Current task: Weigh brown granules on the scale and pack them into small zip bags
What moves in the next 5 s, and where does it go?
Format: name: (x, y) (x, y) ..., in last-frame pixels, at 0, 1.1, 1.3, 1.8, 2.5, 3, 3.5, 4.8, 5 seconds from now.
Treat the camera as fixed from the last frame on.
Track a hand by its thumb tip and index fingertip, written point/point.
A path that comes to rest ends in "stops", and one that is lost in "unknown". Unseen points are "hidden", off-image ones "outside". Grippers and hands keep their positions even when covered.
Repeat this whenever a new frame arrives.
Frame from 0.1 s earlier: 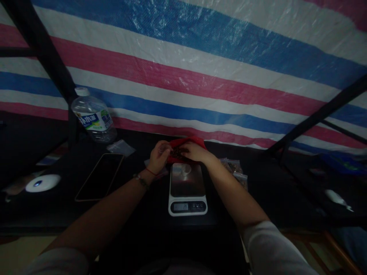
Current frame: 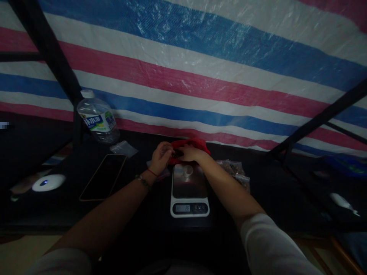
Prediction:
small clear plastic cup: (188, 171) (188, 171) (187, 172) (181, 159) (178, 150) stops
small clear zip bag: (167, 152) (172, 157) hidden hidden hidden hidden hidden hidden hidden
left hand: (171, 150)/(171, 146) (177, 165)/(182, 150) (184, 180)/(190, 163) (184, 164)/(183, 160) (181, 153)/(179, 147) (182, 155)/(180, 152) (182, 154)/(179, 149) stops
right hand: (178, 159)/(176, 151) (182, 158)/(177, 158) (182, 159)/(177, 155) (185, 163)/(181, 154) (186, 159)/(182, 158) (187, 152)/(183, 150) (181, 149)/(177, 145) (187, 159)/(185, 159) (190, 154)/(185, 154)

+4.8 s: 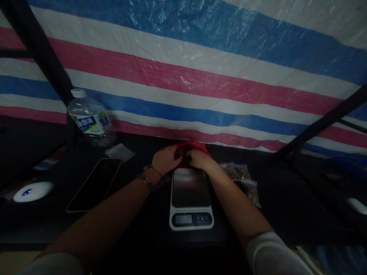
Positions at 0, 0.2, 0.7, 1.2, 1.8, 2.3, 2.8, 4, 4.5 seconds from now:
small clear plastic cup: (179, 153) (180, 153) (179, 154) (180, 152) (178, 152) (180, 153) (178, 154) (179, 153) (185, 173)
left hand: (182, 156)/(179, 149) (182, 157)/(179, 150) (182, 157)/(179, 153) (181, 156)/(177, 149) (181, 156)/(176, 147) (181, 158)/(178, 152) (181, 157)/(178, 151) (180, 157)/(178, 145) (187, 179)/(191, 173)
right hand: (188, 162)/(186, 162) (191, 157)/(185, 157) (182, 151)/(174, 147) (188, 147)/(175, 145) (185, 157)/(180, 158) (186, 148)/(181, 145) (183, 151)/(175, 145) (184, 148)/(178, 144) (191, 140)/(186, 139)

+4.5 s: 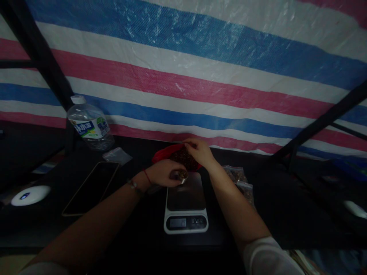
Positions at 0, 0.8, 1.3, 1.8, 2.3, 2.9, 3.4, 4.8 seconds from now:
small clear plastic cup: (181, 176) (185, 182) (185, 182) (185, 182) (185, 182) (186, 181) (187, 151) (182, 179)
small clear zip bag: hidden (172, 159) (174, 159) (176, 161) (176, 161) (168, 155) (172, 157) (166, 154)
left hand: (182, 182)/(187, 177) (178, 164)/(176, 143) (180, 165)/(178, 145) (178, 165)/(182, 152) (182, 168)/(181, 157) (177, 158)/(173, 150) (180, 162)/(177, 152) (175, 155)/(169, 150)
right hand: (186, 144)/(181, 143) (173, 160)/(173, 167) (179, 159)/(172, 163) (180, 161)/(177, 164) (179, 157)/(177, 160) (184, 191)/(179, 179) (183, 160)/(180, 145) (179, 179)/(172, 168)

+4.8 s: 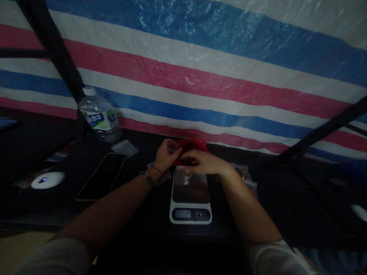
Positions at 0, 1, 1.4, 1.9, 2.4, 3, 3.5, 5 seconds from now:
small clear zip bag: (172, 148) (183, 149) (184, 153) (185, 153) (185, 153) (185, 155) (185, 155) (231, 167)
left hand: (181, 150)/(175, 144) (185, 156)/(184, 147) (181, 148)/(181, 147) (180, 148)/(178, 146) (179, 148)/(179, 148) (181, 150)/(181, 150) (182, 150)/(182, 151) (188, 179)/(192, 164)
right hand: (185, 173)/(179, 162) (187, 150)/(185, 144) (188, 149)/(187, 148) (190, 148)/(189, 148) (190, 147)/(190, 148) (189, 150)/(188, 151) (187, 151)/(186, 152) (235, 157)/(234, 160)

